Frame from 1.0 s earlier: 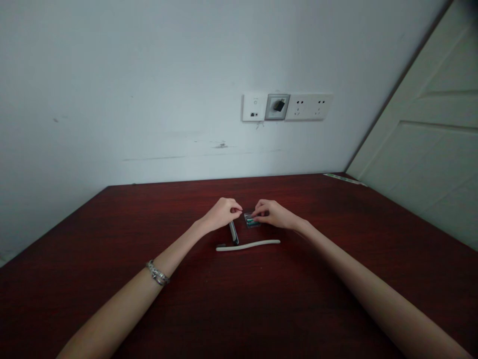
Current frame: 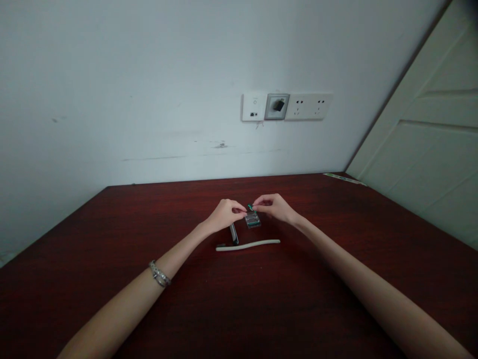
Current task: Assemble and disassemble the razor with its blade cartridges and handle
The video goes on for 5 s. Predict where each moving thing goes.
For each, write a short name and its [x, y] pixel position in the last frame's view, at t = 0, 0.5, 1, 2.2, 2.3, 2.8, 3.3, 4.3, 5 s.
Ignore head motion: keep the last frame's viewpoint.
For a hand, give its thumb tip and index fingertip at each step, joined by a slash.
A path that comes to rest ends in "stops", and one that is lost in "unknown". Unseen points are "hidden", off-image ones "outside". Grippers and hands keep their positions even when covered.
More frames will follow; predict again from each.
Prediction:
green razor blade cartridge: [251, 207] [249, 202] [249, 206] [253, 216] [253, 217] [253, 217] [252, 218] hidden hidden
left hand: [247, 214]/[248, 214] [251, 212]/[252, 216] [247, 212]/[248, 215] [253, 229]/[251, 204] [252, 228]/[251, 205] [251, 227]/[251, 206] [251, 228]/[251, 208] [251, 229]/[252, 211] [213, 192]/[214, 192]
right hand: [253, 208]/[253, 209] [250, 204]/[248, 202] [252, 204]/[252, 203] [258, 215]/[257, 217] [259, 216]/[257, 217] [259, 217]/[258, 218] [258, 215]/[255, 216] [257, 216]/[253, 211] [255, 230]/[248, 211]

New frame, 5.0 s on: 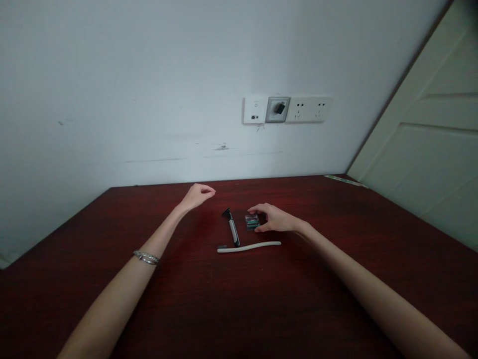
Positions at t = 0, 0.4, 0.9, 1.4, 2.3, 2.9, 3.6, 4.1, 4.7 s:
black and silver razor: [232, 227] [232, 227] [232, 227] [232, 226] [231, 225] [318, 195] [324, 210] [330, 217] [330, 217]
white toothbrush: [249, 246] [249, 246] [249, 246] [249, 246] [249, 246] [249, 246] [255, 245] [280, 234] [305, 238]
clear blade cartridge case: [252, 221] [254, 219] [301, 210] [313, 211] stops
left hand: [215, 194]/[216, 194] [213, 200]/[216, 201] [224, 214]/[226, 209] [228, 217]/[229, 210] [212, 193]/[214, 195] [247, 212]/[247, 211] [263, 251]/[265, 247] [282, 239]/[281, 241] [304, 250]/[299, 248]
right hand: [257, 232]/[249, 212] [259, 227]/[252, 209] [308, 217]/[299, 198] [313, 209]/[307, 194] [229, 229]/[232, 222] [317, 199]/[316, 196] [325, 213]/[324, 213] [318, 207]/[313, 209] [302, 230]/[307, 235]

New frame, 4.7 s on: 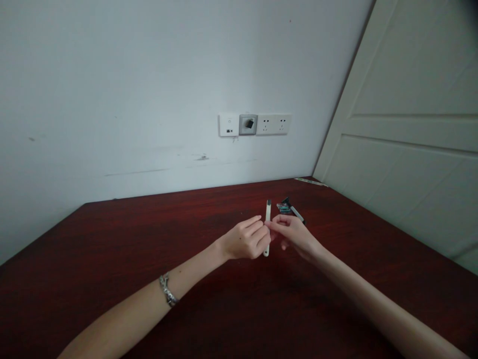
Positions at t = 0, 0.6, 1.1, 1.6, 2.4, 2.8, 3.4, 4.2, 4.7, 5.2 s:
white toothbrush: [267, 227] [302, 207] [309, 213] [307, 214] [306, 219] stops
left hand: [268, 238]/[266, 238] [265, 226]/[261, 224] [237, 213]/[235, 220] [234, 213]/[232, 220] [192, 211]/[193, 210] [193, 214]/[193, 211] [192, 215]/[193, 211] [192, 214]/[193, 210] [188, 208]/[192, 206] [204, 202]/[210, 200]
right hand: [266, 222]/[272, 227] [298, 203]/[298, 202] [305, 212]/[304, 212] [302, 212]/[300, 212] [246, 200]/[245, 199] [234, 212]/[233, 209] [236, 213]/[234, 208] [248, 202]/[244, 199] [301, 213]/[302, 212] [298, 219]/[301, 221]

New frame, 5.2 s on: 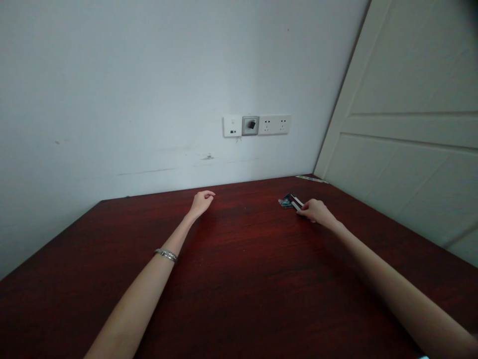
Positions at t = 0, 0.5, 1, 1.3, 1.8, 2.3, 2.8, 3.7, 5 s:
black and silver razor: [295, 205] [282, 193] [231, 196] [219, 204] [190, 221] [184, 229] [186, 230] [190, 227] [205, 226]
white toothbrush: [302, 204] [302, 204] [302, 204] [302, 204] [302, 204] [302, 204] [305, 210] [224, 220] [228, 225]
left hand: [210, 197]/[215, 195] [229, 195]/[232, 194] [233, 196]/[233, 201] [222, 201]/[220, 208] [194, 221]/[192, 224] [188, 230]/[187, 230] [190, 229]/[183, 232] [196, 226]/[187, 227] [210, 223]/[201, 226]
right hand: [298, 212]/[301, 214] [285, 201]/[285, 203] [232, 207]/[234, 213] [219, 215]/[221, 218] [224, 206]/[226, 211] [296, 197]/[296, 198] [306, 212]/[307, 212] [228, 222]/[228, 222] [226, 226]/[230, 226]

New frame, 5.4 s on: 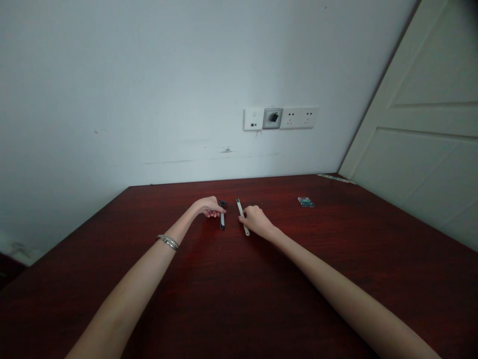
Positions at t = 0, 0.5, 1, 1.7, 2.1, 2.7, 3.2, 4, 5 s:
black and silver razor: [223, 216] [223, 215] [223, 215] [223, 215] [223, 215] [223, 215] [223, 215] [223, 216] [241, 197]
clear blade cartridge case: [305, 202] [305, 202] [306, 202] [263, 203] [259, 206] [259, 208] [258, 208] [258, 208] hidden
left hand: [228, 214]/[218, 217] [213, 189]/[211, 196] [202, 186]/[205, 191] [200, 188]/[204, 193] [202, 188]/[205, 193] [207, 189]/[209, 195] [221, 205]/[219, 206] [223, 204]/[221, 206] [241, 181]/[241, 182]
right hand: [239, 218]/[244, 218] [297, 198]/[289, 187] [308, 207]/[298, 195] [264, 211]/[258, 203] [259, 215]/[252, 206] [259, 215]/[252, 203] [260, 206]/[256, 198] [260, 206]/[256, 201] [239, 193]/[235, 193]

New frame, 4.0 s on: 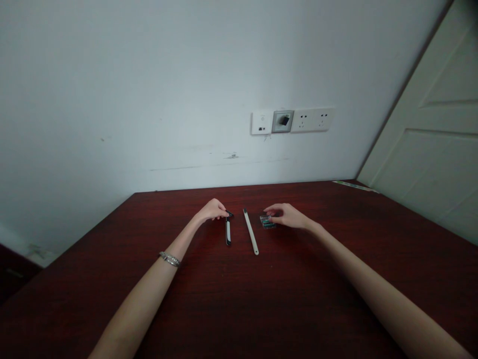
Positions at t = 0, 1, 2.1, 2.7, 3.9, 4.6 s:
black and silver razor: [229, 228] [248, 213] [259, 205] [256, 210] [256, 212] [256, 214]
left hand: [229, 215]/[227, 218] [248, 195]/[249, 194] [232, 189]/[242, 188] [242, 185]/[254, 186] [250, 191]/[263, 193] [250, 192]/[261, 192]
right hand: [269, 219]/[264, 213] [246, 209]/[242, 207] [253, 201]/[257, 203] [257, 196]/[251, 211] [253, 202]/[256, 219] [255, 202]/[257, 220]

